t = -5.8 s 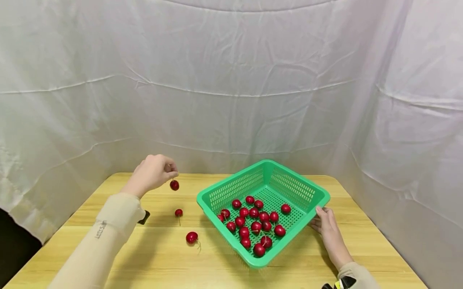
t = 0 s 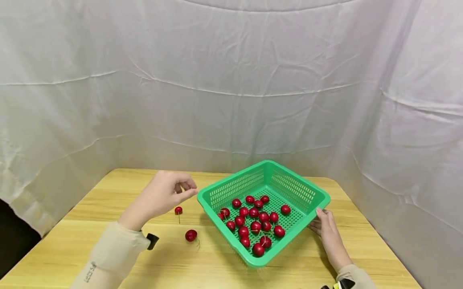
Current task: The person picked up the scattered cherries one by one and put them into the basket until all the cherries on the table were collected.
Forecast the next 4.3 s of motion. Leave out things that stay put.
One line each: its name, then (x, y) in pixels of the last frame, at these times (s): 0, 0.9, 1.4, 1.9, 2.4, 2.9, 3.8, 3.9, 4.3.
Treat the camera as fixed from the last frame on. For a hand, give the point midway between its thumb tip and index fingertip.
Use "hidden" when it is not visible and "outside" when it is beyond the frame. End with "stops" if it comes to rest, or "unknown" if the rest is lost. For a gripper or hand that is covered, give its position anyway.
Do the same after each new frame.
small red cherry: (179, 210) hidden hidden (180, 210) (180, 212) (180, 207) (189, 190) (194, 188) (217, 183)

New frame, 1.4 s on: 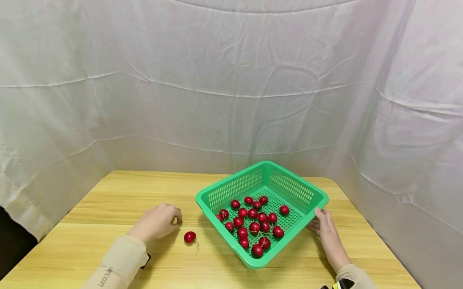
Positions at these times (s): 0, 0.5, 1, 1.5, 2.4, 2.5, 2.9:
small red cherry: hidden (179, 212) (179, 213) (179, 209) (187, 192) (192, 189) (216, 184)
left hand: (182, 227) (177, 228) (173, 223) (175, 219) (183, 185) (189, 182) (214, 175)

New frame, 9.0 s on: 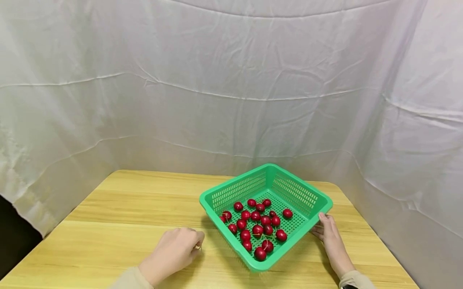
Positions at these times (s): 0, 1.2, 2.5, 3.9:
left hand: (198, 251) (205, 249) (191, 238) (215, 173)

